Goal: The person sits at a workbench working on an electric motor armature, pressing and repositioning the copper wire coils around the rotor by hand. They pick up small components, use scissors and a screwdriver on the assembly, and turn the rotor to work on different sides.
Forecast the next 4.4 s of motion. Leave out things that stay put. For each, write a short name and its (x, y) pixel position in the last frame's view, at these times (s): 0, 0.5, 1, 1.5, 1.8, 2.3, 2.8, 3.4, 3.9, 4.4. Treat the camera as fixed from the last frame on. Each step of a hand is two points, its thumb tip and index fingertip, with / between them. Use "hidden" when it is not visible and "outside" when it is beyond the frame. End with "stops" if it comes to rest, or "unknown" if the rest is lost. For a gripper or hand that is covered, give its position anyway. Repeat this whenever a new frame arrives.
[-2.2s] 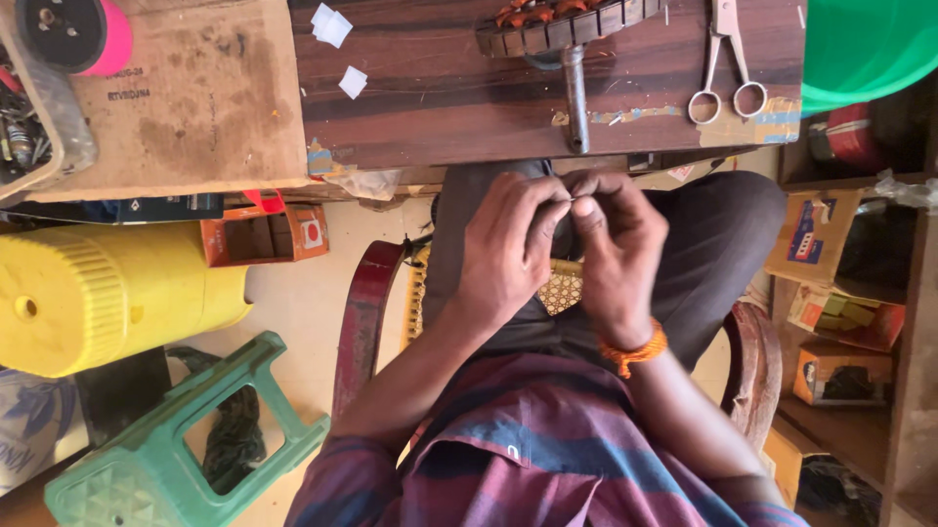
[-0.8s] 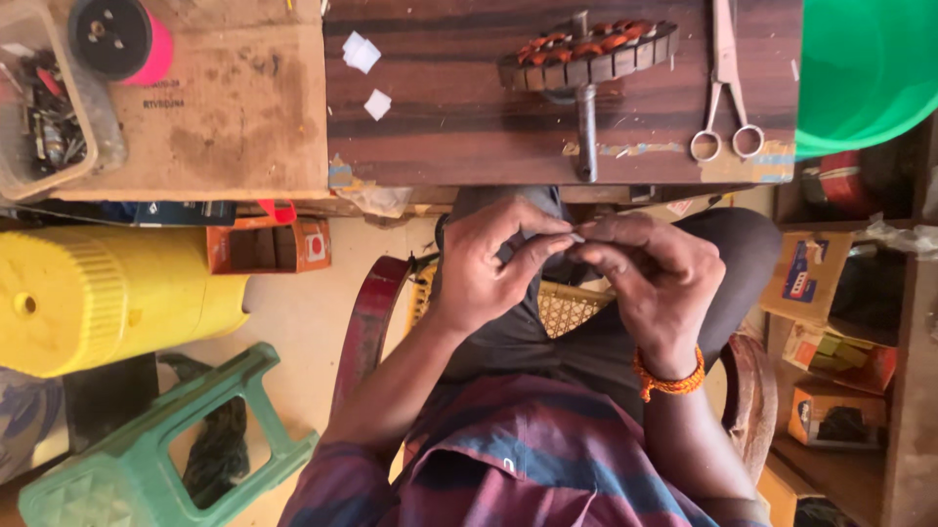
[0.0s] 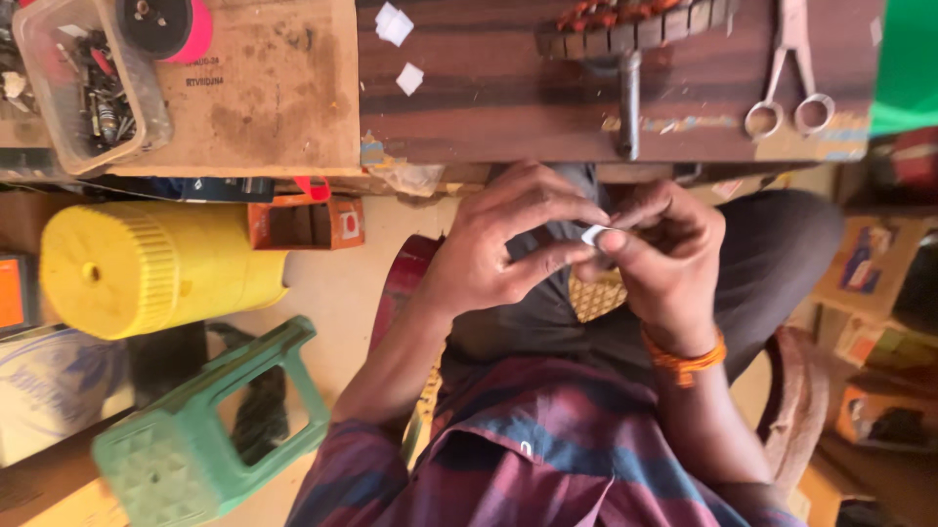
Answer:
motor armature with copper coils and shaft: (633, 26) (633, 26) (633, 26) outside outside outside outside (667, 12) outside outside
small white insulation paper piece: (592, 234) (594, 244) (734, 188) (774, 52) (709, 3) outside outside (716, 41) outside outside
left hand: (587, 251)/(592, 219) (590, 249)/(582, 240) (646, 96)/outside (657, 34)/outside (662, 36)/outside outside (679, 23)/outside (664, 42)/outside (654, 23)/outside (666, 21)/outside
right hand: (608, 231)/(618, 227) (600, 242)/(599, 252) (738, 199)/(735, 184) (787, 60)/(819, 57) (724, 5)/outside outside outside (740, 26)/(754, 29) outside outside

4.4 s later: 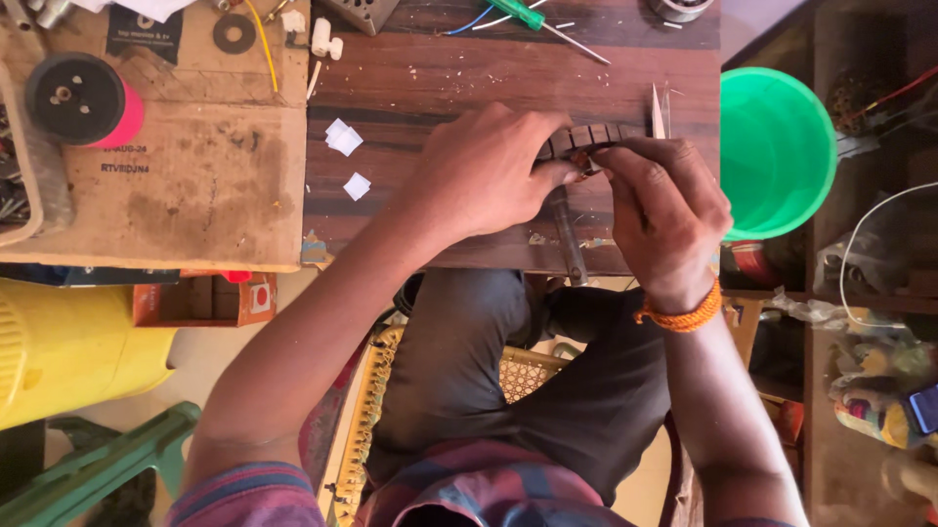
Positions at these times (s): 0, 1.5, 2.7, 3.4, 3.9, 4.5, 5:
motor armature with copper coils and shaft: (582, 146) (607, 142) (586, 136) (578, 179) (559, 185) (561, 187) (553, 189)
small white insulation paper piece: (594, 164) hidden hidden (569, 195) (564, 204) hidden hidden
left hand: (574, 176)/(561, 129) (593, 170)/(564, 150) (575, 168)/(562, 127) (555, 197)/(580, 144) (558, 222)/(565, 158) (560, 211)/(546, 165) (556, 223)/(544, 154)
right hand: (615, 165)/(608, 154) (643, 183)/(601, 163) (608, 166)/(584, 153) (574, 200)/(593, 134) (574, 211)/(593, 154) (559, 209)/(591, 164) (558, 210)/(591, 176)

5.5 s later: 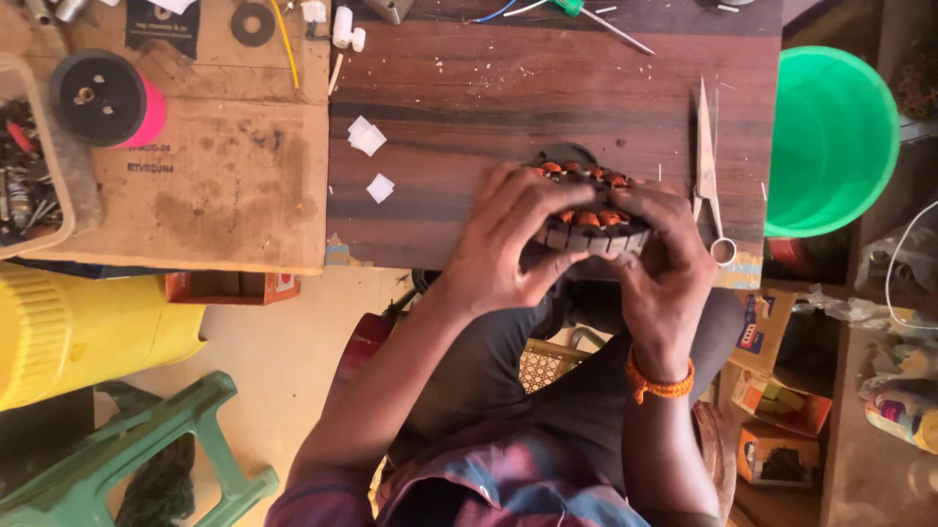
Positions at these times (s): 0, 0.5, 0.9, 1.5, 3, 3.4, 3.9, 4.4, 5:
green-handled screwdriver: (586, 12) (586, 12) (586, 12) (586, 12) hidden (779, 42) (732, 150) (866, 210) (684, 279)
left hand: (580, 256)/(579, 193) (576, 259)/(572, 208) (591, 247)/(584, 198) (575, 240)/(583, 201) (567, 238)/(559, 179) (635, 102)/(641, 72) (605, 122)/(590, 198) (606, 296)/(623, 245) (583, 249)/(602, 207)
right hand: (591, 247)/(623, 198) (605, 243)/(621, 219) (614, 228)/(641, 177) (624, 226)/(632, 177) unknown

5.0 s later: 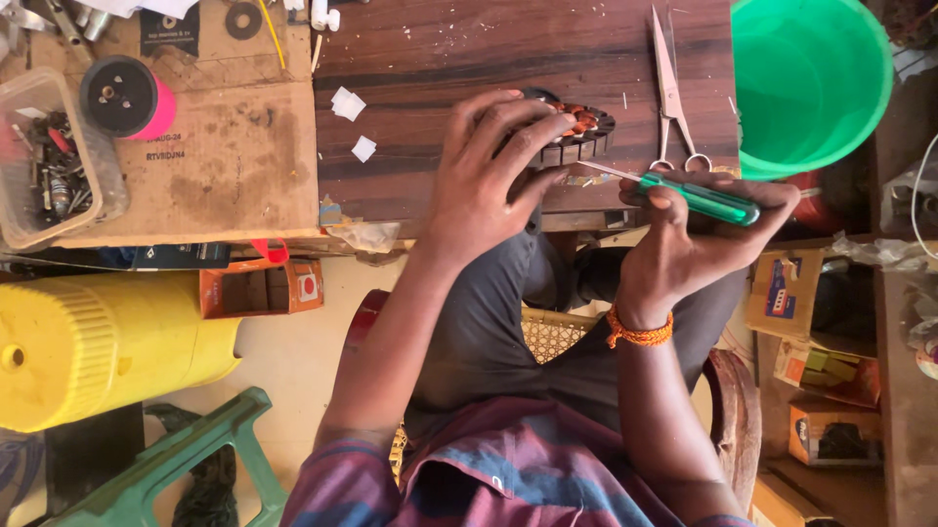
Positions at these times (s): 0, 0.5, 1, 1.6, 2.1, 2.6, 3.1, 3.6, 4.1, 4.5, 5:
green-handled screwdriver: (660, 187) (648, 196) (626, 206) (706, 151) (648, 131) (626, 141) (770, 126) (762, 204) (643, 198) (621, 194) (607, 183)
left hand: (560, 176)/(563, 118) (574, 170)/(563, 117) (558, 165)/(562, 129) (557, 188)/(535, 85) (552, 188)/(551, 135) (552, 185)/(545, 137) (520, 162)/(544, 116) (536, 142)/(561, 97) (556, 158)/(579, 85) (543, 155)/(558, 105) (560, 163)/(571, 101)
right hand: (661, 174)/(732, 191) (634, 183)/(711, 197) (608, 199)/(645, 198) (705, 164)/(754, 159) (642, 157)/(697, 140) (606, 153)/(629, 130) (778, 141)/(805, 125) (765, 208)/(783, 189) (620, 193)/(655, 185) (606, 181)/(631, 176) (590, 179)/(598, 167)

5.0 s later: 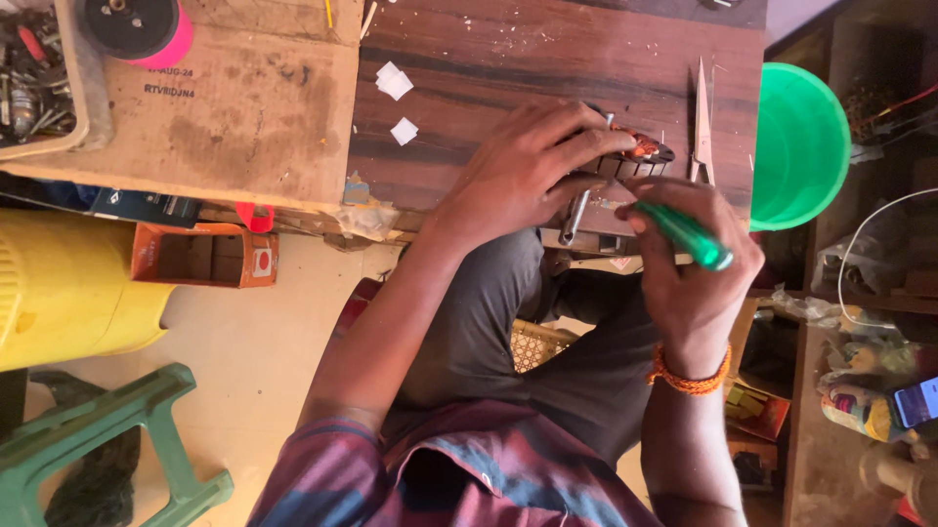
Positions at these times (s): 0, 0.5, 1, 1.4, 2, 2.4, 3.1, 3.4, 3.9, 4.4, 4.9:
green-handled screwdriver: (660, 220) (700, 250) (686, 232) (643, 246) (713, 91) (568, 67) stops
steel scissors: (702, 146) (702, 146) (702, 146) (702, 146) (702, 146) (702, 146) (702, 146) (702, 146) (691, 152) (712, 189) (735, 323)
small white insulation paper piece: (405, 130) (405, 130) (405, 130) (405, 130) (405, 130) (405, 130) (405, 130) (400, 147) (394, 169) (383, 203) (547, 264)
left hand: (599, 189)/(632, 135) (595, 190)/(624, 140) (584, 189)/(624, 142) (562, 184)/(632, 148) (591, 201)/(621, 119) (574, 192)/(601, 142) (573, 191)/(608, 140) (509, 173)/(493, 103) (400, 218)/(384, 165) (386, 209)/(382, 203) (533, 258)/(540, 246)
right hand: (632, 211)/(646, 202) (674, 239)/(692, 228) (657, 224)/(676, 210) (621, 236)/(640, 220) (702, 116)/(705, 108) (653, 177)/(648, 124) (590, 190)/(613, 139) (641, 202)/(685, 162) (673, 230)/(695, 214) (690, 241)/(719, 228) (650, 344)/(649, 309)

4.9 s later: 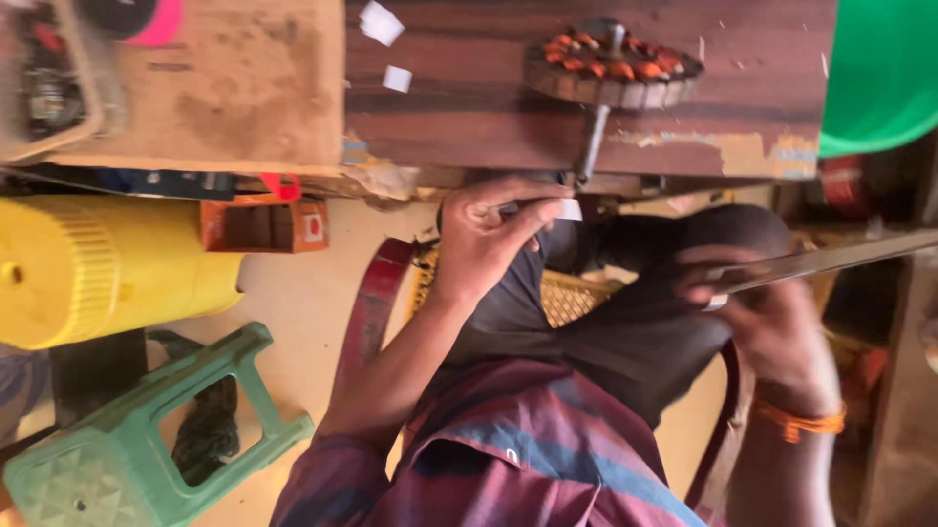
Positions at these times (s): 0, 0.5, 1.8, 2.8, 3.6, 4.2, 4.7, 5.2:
steel scissors: (799, 265) (630, 276) (731, 27) stops
small white insulation paper piece: (567, 209) (621, 228) (583, 220) (599, 245) (611, 229) hidden hidden hidden
left hand: (551, 203)/(559, 189) (616, 221)/(616, 210) (571, 220)/(576, 213) (591, 250)/(590, 241) (605, 236)/(606, 220) (502, 242)/(510, 224) (511, 201)/(519, 182) unknown
right hand: (696, 292)/(697, 253) (610, 382)/(589, 320) (805, 87)/(792, 50) (608, 259)/(619, 246) (625, 227)/(633, 221) (569, 287)/(552, 262) (540, 248)/(534, 234) (525, 235)/(515, 225)

